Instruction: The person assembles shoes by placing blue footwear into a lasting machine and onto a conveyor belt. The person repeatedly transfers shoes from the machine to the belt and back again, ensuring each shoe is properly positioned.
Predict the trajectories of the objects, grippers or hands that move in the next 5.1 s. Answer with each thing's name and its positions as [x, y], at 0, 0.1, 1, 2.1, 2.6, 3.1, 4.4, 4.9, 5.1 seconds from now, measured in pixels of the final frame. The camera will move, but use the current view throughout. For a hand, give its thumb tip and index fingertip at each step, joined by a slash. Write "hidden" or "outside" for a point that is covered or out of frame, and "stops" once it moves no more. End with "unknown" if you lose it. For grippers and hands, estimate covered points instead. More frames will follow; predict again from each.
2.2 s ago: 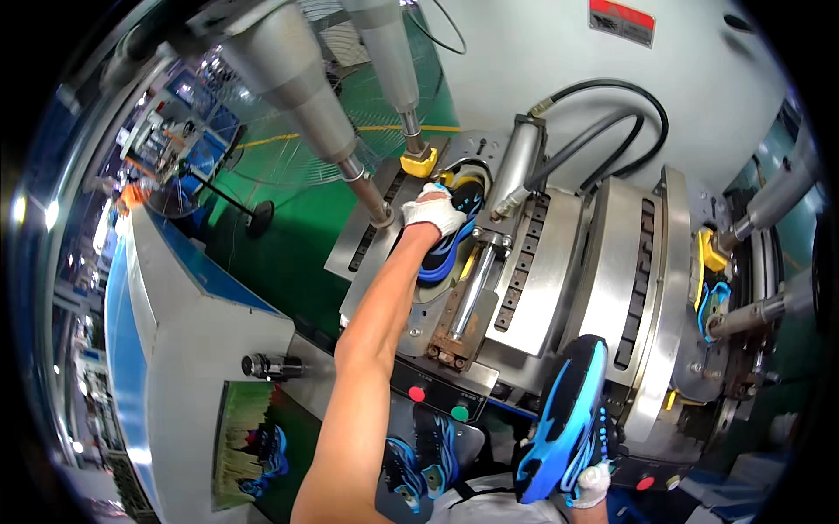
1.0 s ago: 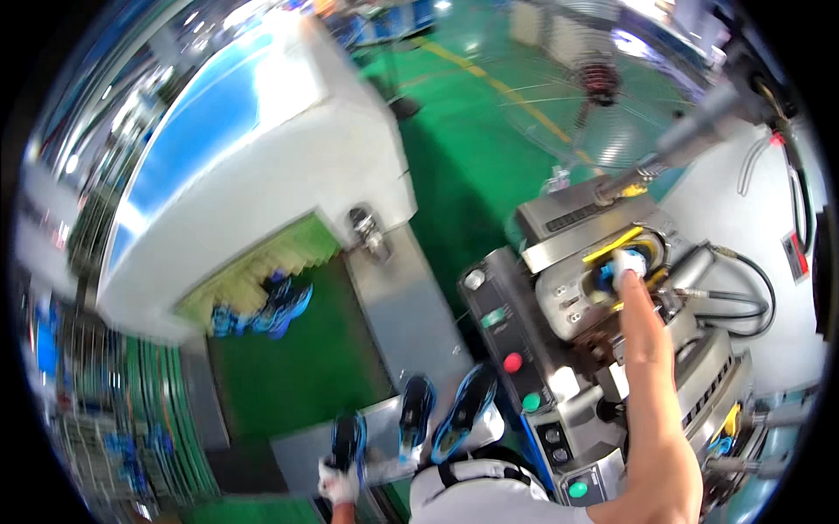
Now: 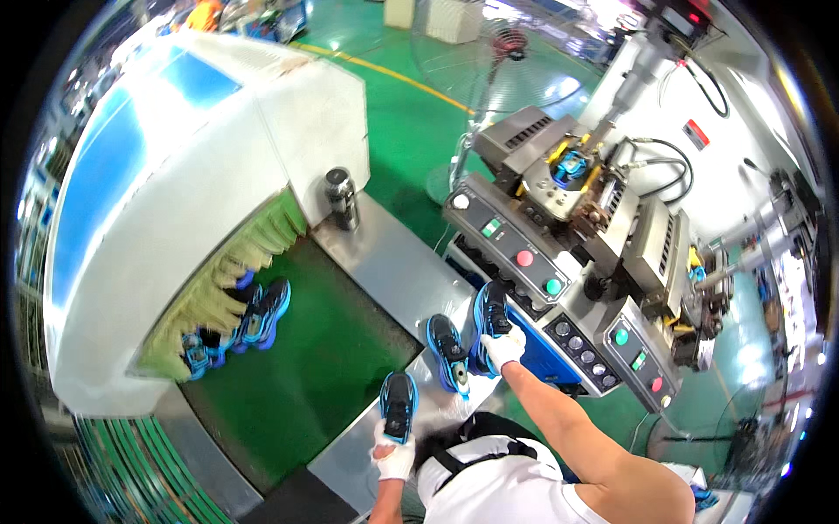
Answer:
black and blue sneaker: [397, 407] [397, 417] [625, 469] hidden hidden hidden hidden hidden hidden
black and blue sneaker: [490, 325] [508, 333] outside hidden hidden hidden hidden hidden hidden
black and blue sneaker: [447, 354] [447, 354] hidden [416, 355] [449, 355] stops
black and blue sneaker: [696, 272] [696, 272] [696, 272] [696, 272] hidden hidden [628, 250] [643, 265] [593, 318]
black and blue sneaker: [198, 356] [198, 356] [198, 356] [198, 356] [198, 356] [214, 404] [631, 417] [660, 357] [656, 273]
left hand: [412, 437]/[386, 424] [403, 434]/[373, 428] [611, 466]/[622, 455] [456, 385]/[445, 385] [227, 406]/[203, 407] [210, 409]/[207, 409] [632, 271]/[614, 254] [640, 279]/[633, 255] [584, 344]/[582, 313]
right hand: [483, 340]/[499, 331] [506, 339]/[512, 338] outside [560, 444]/[565, 429] [535, 420]/[541, 408] [531, 388]/[540, 383] [630, 444]/[629, 438] [660, 377]/[658, 372] [666, 275]/[662, 275]

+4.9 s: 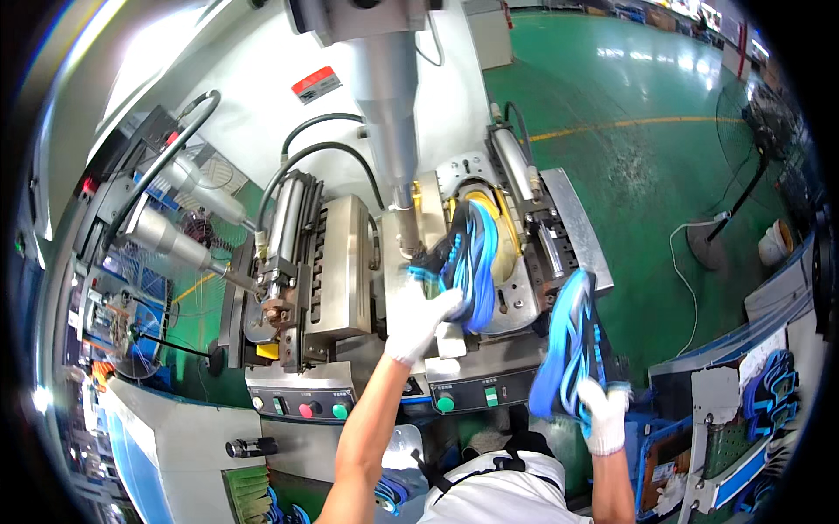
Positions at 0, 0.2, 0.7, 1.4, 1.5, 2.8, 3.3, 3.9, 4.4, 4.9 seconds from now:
black and blue sneaker: [248, 291] [248, 291] [248, 291] [248, 291] [248, 291] [248, 291] [248, 291] [296, 265] [230, 355] [319, 517]
black and blue sneaker: [461, 266] [423, 397] [364, 474] [375, 484] stops
black and blue sneaker: [574, 351] [499, 245] [511, 200] [482, 215] stops
black and blue sneaker: [289, 521] [289, 521] [289, 521] [289, 521] outside [373, 423] [385, 366] [405, 383] [298, 330] [329, 267]
left hand: [460, 296]/[440, 271] [417, 440]/[406, 403] [407, 470]/[379, 471] [314, 522]/[301, 521] outside [341, 439]/[324, 422] [290, 395]/[278, 379] [314, 274]/[291, 266] [257, 368]/[234, 360] outside
right hand: [584, 384]/[587, 367] [505, 242]/[508, 239] [496, 211]/[503, 204] [426, 458]/[424, 419] [422, 462]/[417, 425] [407, 436]/[379, 405] [430, 390]/[408, 368] [417, 406]/[417, 376] [321, 340]/[323, 327] [323, 260]/[328, 255]

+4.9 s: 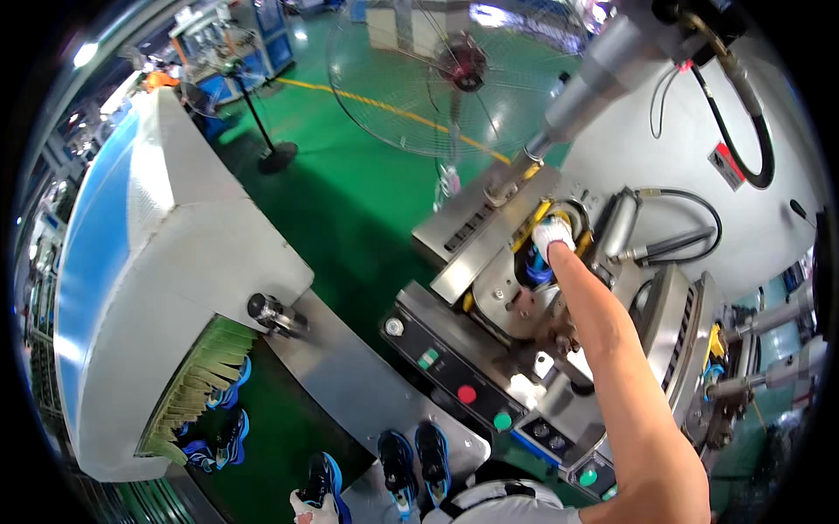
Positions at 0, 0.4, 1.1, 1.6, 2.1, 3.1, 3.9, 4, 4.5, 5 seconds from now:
black and blue sneaker: [324, 485] [355, 496] [352, 492] [321, 493] outside outside hidden hidden hidden hidden
black and blue sneaker: [397, 472] [397, 472] [397, 472] [397, 460] outside hidden hidden hidden hidden hidden
black and blue sneaker: [544, 253] [536, 252] [528, 267] stops
black and blue sneaker: [198, 455] [198, 455] [198, 455] [198, 455] [198, 455] [198, 455] [198, 455] [203, 478] [215, 489] outside
left hand: [330, 499]/[299, 492] [369, 512]/[339, 514] [382, 501]/[359, 493] [340, 501]/[334, 506] outside/[414, 515] outside [229, 497]/[211, 499] [218, 490]/[202, 492] [230, 502]/[211, 497] outside/[344, 511]
right hand: [537, 237]/[541, 237] [533, 236]/[537, 240] [501, 419]/[505, 380] [400, 476]/[430, 457] outside unknown

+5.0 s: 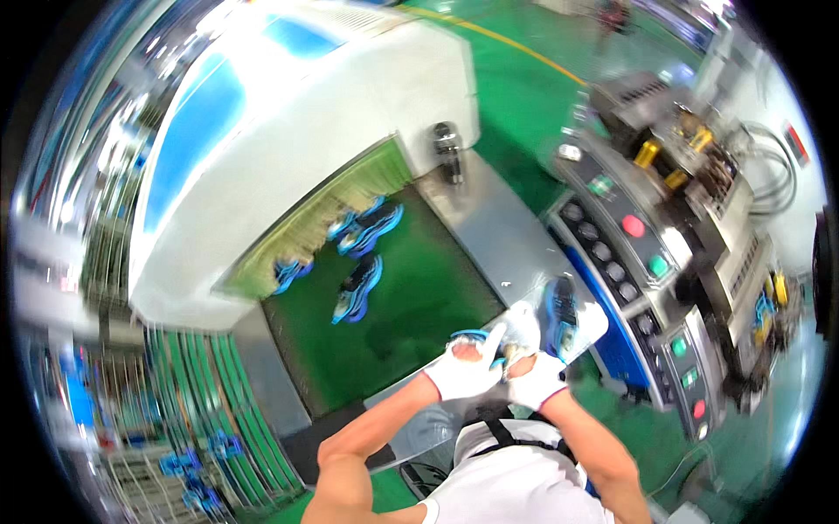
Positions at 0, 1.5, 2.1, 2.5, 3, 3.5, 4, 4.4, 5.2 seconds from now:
black and blue sneaker: [763, 312] [727, 335] [490, 341] [516, 306] [521, 322] stops
black and blue sneaker: [488, 346] [767, 330] [749, 292] [753, 295] [778, 289] stops
black and blue sneaker: [357, 290] [357, 290] [357, 290] [357, 290] [348, 309] [402, 309] [574, 342] [712, 306] [708, 292]
left hand: [495, 369]/[495, 327] [705, 350]/[704, 313] [488, 356]/[459, 349] [525, 331]/[494, 322] [394, 280]/[373, 269] [402, 312]/[393, 304] [563, 339]/[579, 296] [641, 260]/[636, 229] [651, 159]/[652, 140]
right hand: [507, 375]/[505, 348] [769, 331]/[767, 326] [742, 292]/[747, 297] [744, 294]/[760, 295] [660, 353]/[685, 328] [612, 391]/[612, 388] [604, 363]/[577, 336] [726, 332]/[701, 309] [716, 339]/[717, 322]

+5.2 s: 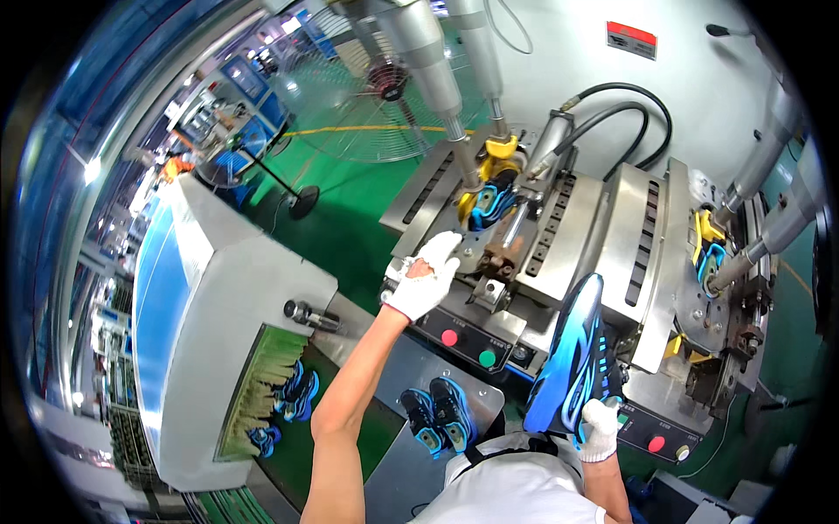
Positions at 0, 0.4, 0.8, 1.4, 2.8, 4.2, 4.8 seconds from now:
black and blue sneaker: [423, 421] [423, 421] [423, 421] [423, 421] [423, 421] [468, 437] outside
black and blue sneaker: [492, 202] [496, 190] [471, 187] [366, 425] [390, 443] [414, 431] outside
black and blue sneaker: [574, 360] [575, 403] [582, 354] [523, 196] [513, 194] [469, 194] hidden
left hand: [458, 263]/[459, 238] [499, 209]/[478, 184] [471, 190]/[444, 167] [377, 441]/[355, 432] [412, 456]/[389, 457] [425, 452]/[413, 428] outside
right hand: [580, 414]/[586, 393] [585, 437]/[589, 432] [581, 393]/[585, 382] [503, 188]/[509, 185] [498, 181]/[507, 183] [463, 468]/[493, 449] outside

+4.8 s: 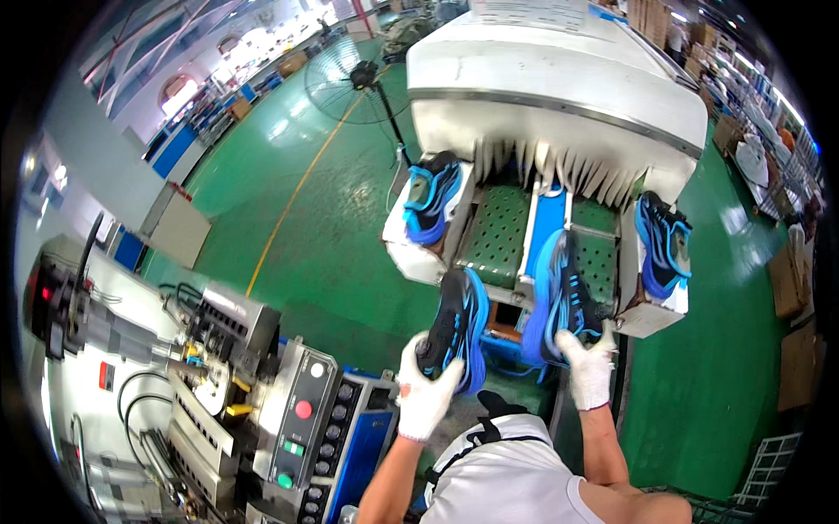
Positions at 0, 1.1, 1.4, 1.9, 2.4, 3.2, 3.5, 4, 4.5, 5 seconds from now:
black and blue sneaker: [185, 354] [185, 354] [185, 354] [185, 354] [185, 354] [216, 385] [215, 386] outside outside outside
black and blue sneaker: outside outside outside outside outside [365, 395] [324, 388] [235, 369] [223, 374] [223, 429]
left hand: [456, 364]/[428, 338] outside outside outside outside [231, 374]/[228, 388] [220, 380]/[221, 384] outside outside outside
right hand: [563, 337]/[594, 317] [401, 447]/[394, 436] [391, 474]/[388, 469] [363, 467]/[350, 456] outside [375, 406]/[378, 385] [337, 396]/[338, 375] [232, 372]/[236, 362] [222, 382]/[212, 362] [337, 464]/[300, 465]

